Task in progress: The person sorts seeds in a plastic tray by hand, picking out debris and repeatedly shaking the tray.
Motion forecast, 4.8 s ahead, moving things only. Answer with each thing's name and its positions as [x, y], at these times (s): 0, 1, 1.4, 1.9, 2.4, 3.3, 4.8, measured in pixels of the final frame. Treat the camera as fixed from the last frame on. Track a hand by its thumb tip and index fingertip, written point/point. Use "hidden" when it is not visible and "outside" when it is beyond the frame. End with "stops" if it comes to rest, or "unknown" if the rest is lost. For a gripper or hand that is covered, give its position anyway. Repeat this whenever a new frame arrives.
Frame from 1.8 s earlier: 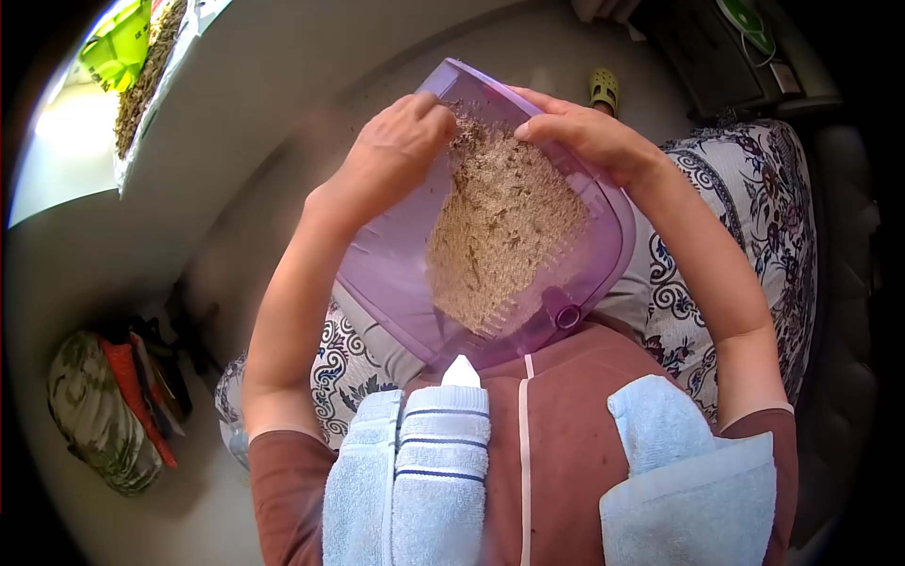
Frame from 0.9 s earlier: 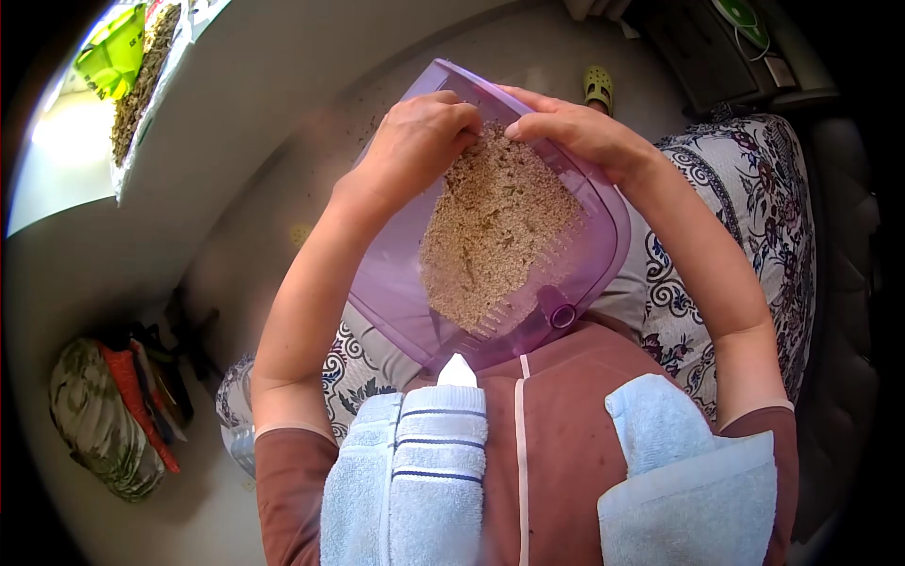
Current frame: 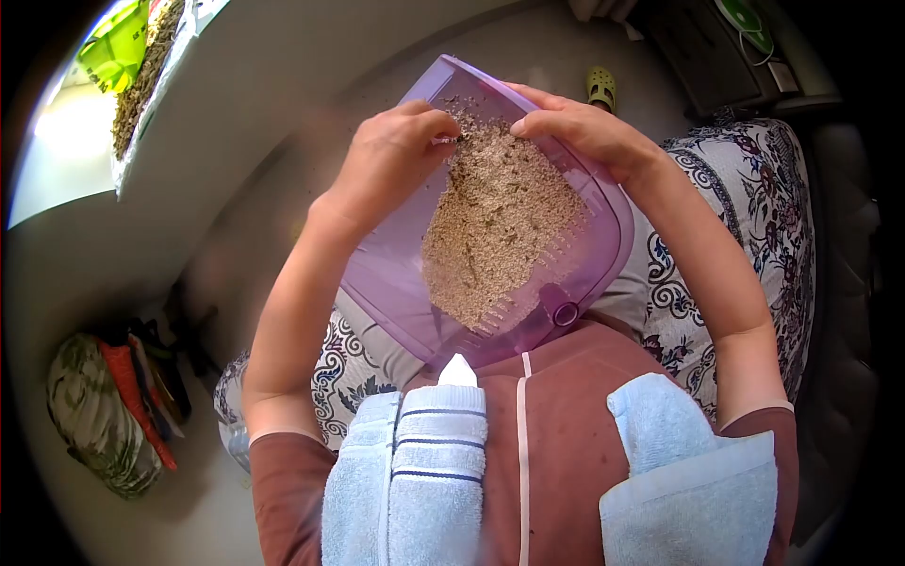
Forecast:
purple plastic tray of seeds: [481, 218] [483, 221] [477, 217] [467, 173] [443, 190] [442, 208] [428, 208]
left hand: [449, 146]/[450, 133] [463, 142]/[465, 134] [400, 91]/[411, 83] [319, 207]/[354, 179] [327, 210]/[378, 188] [335, 228]/[387, 209] [323, 223]/[372, 212]
right hand: [515, 131]/[481, 96] [522, 134]/[488, 102] [523, 131]/[494, 94] [542, 108]/[519, 71] [519, 134]/[512, 89] [511, 151]/[512, 109] [490, 142]/[491, 116]

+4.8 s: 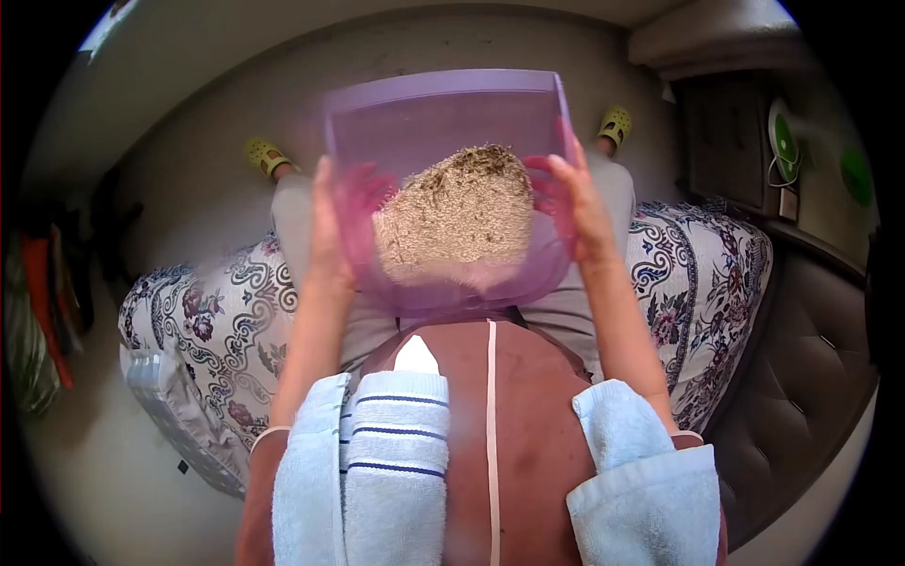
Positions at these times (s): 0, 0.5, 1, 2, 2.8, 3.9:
purple plastic tray of seeds: [451, 192] [460, 198] [469, 198] [517, 244] [507, 246] [503, 245]
left hand: [321, 162]/[378, 169] [332, 171]/[382, 175] [331, 178]/[389, 182] [533, 158]/[549, 148] [489, 183]/[506, 172] [461, 158]/[489, 123]
right hand: [552, 159]/[552, 127] [559, 160]/[552, 132] [562, 134]/[550, 108] [591, 154]/[551, 103] [578, 158]/[541, 112] [574, 162]/[537, 116]

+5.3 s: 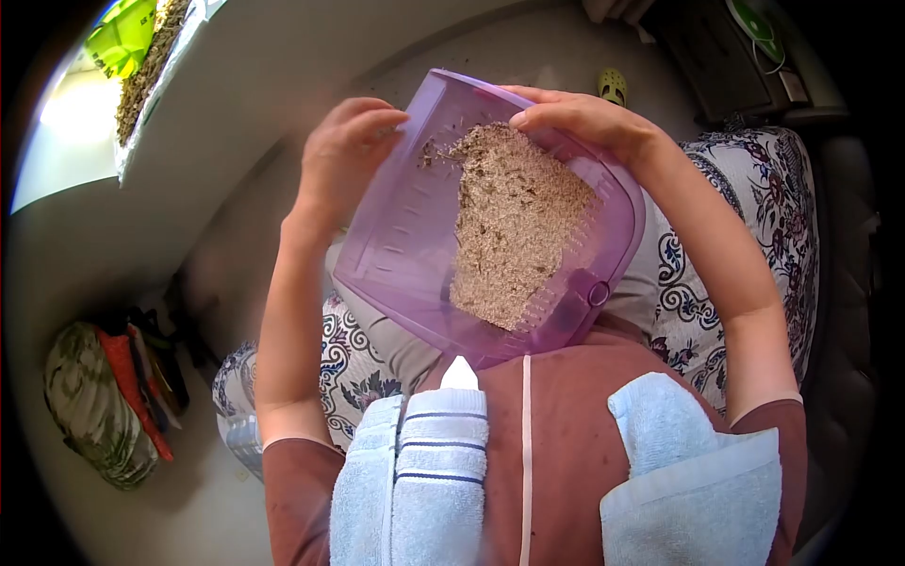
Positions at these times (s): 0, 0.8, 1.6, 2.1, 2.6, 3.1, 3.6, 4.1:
left hand: [398, 139]/[405, 115] [431, 155]/[431, 148] [440, 158]/[436, 145] [464, 152]/[465, 139] [454, 139]/[452, 136] [373, 85]/[350, 51] [352, 92]/[347, 72] [454, 200]/[462, 188]

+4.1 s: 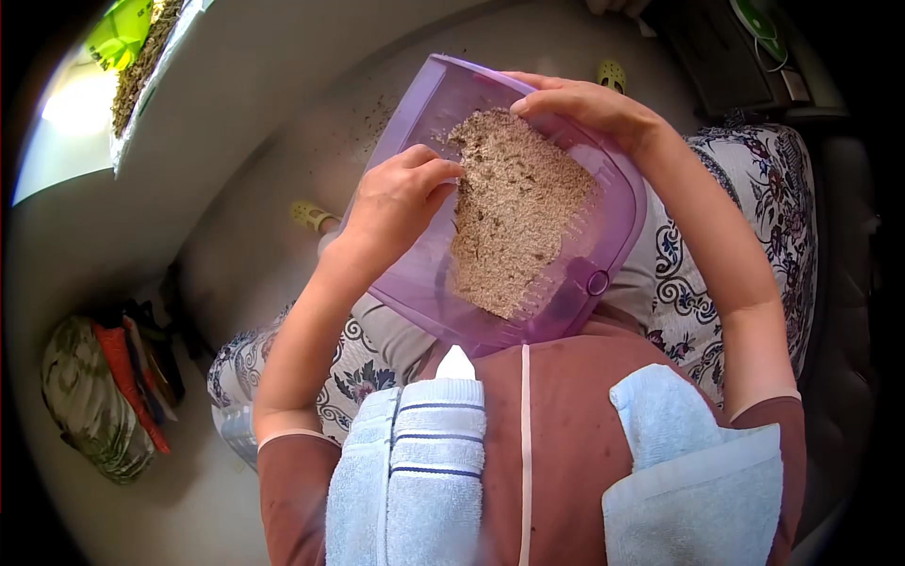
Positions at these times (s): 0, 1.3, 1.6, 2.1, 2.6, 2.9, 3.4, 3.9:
left hand: [448, 186]/[456, 174] [485, 226]/[486, 211] [474, 212]/[476, 199] [356, 152]/[360, 133] [456, 230]/[461, 223] [460, 225]/[462, 214] [458, 192]/[464, 173] [335, 151]/[334, 130]
right hand: [517, 108]/[483, 89] [530, 113]/[497, 90] [533, 108]/[501, 87] [534, 111]/[499, 88] [531, 116]/[497, 93] [536, 113]/[499, 89] [535, 113]/[500, 90] [548, 113]/[516, 87]

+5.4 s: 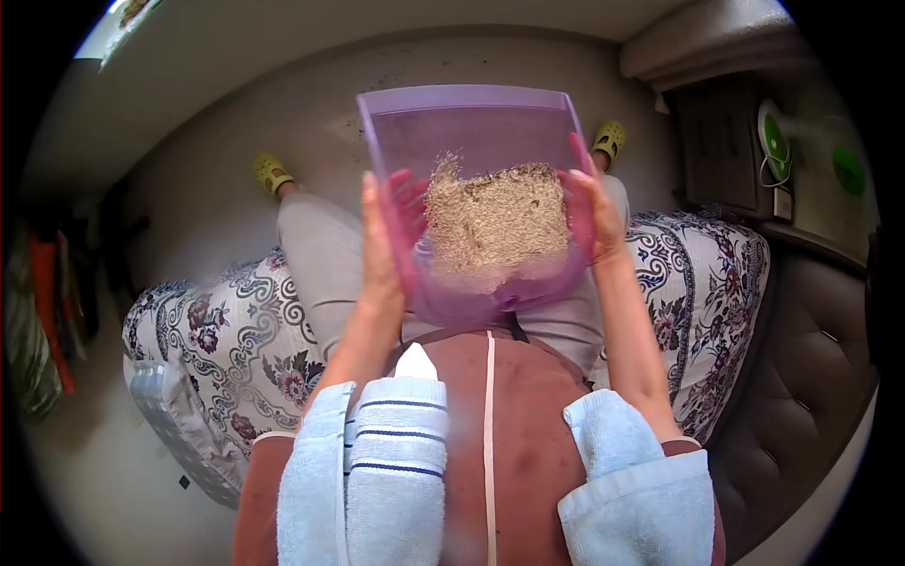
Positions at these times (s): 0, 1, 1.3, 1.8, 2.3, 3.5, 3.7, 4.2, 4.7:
purple plastic tray of seeds: [478, 205] [432, 200] [452, 202] [427, 209] [440, 204] [445, 201] [466, 196] [488, 236] [495, 245]
left hand: [357, 175]/[408, 170] [305, 181]/[362, 164] [328, 188]/[378, 181] [314, 195]/[362, 190] [327, 180]/[375, 177] [311, 199]/[359, 190] [288, 192]/[257, 173] [519, 179]/[555, 175] [478, 146]/[504, 137]
right hand: [575, 172]/[570, 138] [528, 181]/[533, 144] [543, 164]/[548, 136] [520, 173]/[518, 145] [533, 161]/[530, 138] [535, 140]/[518, 112] [547, 119]/[525, 90] [548, 143]/[512, 110] [553, 153]/[517, 110]

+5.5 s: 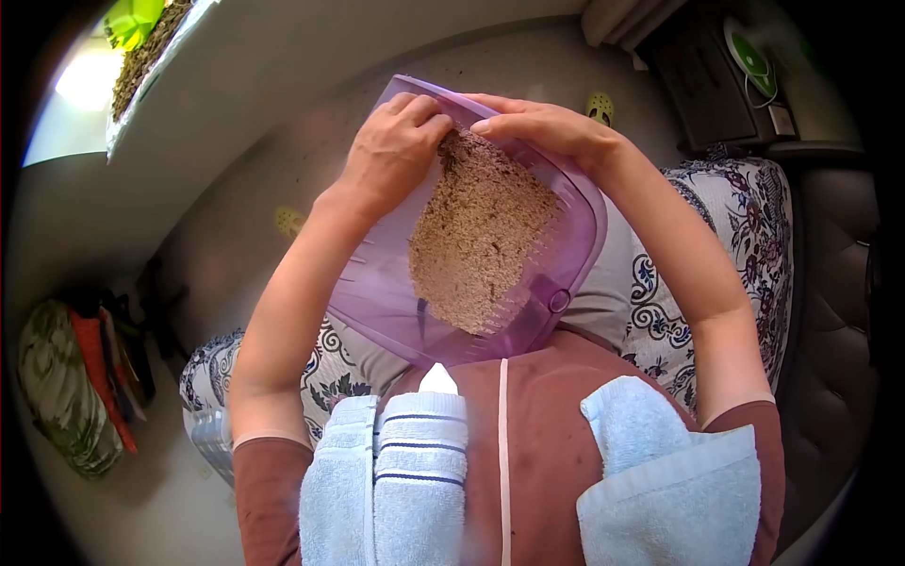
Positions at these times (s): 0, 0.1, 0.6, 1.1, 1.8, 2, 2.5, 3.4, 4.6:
left hand: [432, 135]/[454, 120] [415, 133]/[434, 122] [430, 156]/[435, 139] [403, 164]/[405, 131] [385, 153]/[386, 145] [378, 147]/[378, 139] [319, 101]/[314, 86] [385, 159]/[390, 148] [420, 150]/[425, 146]

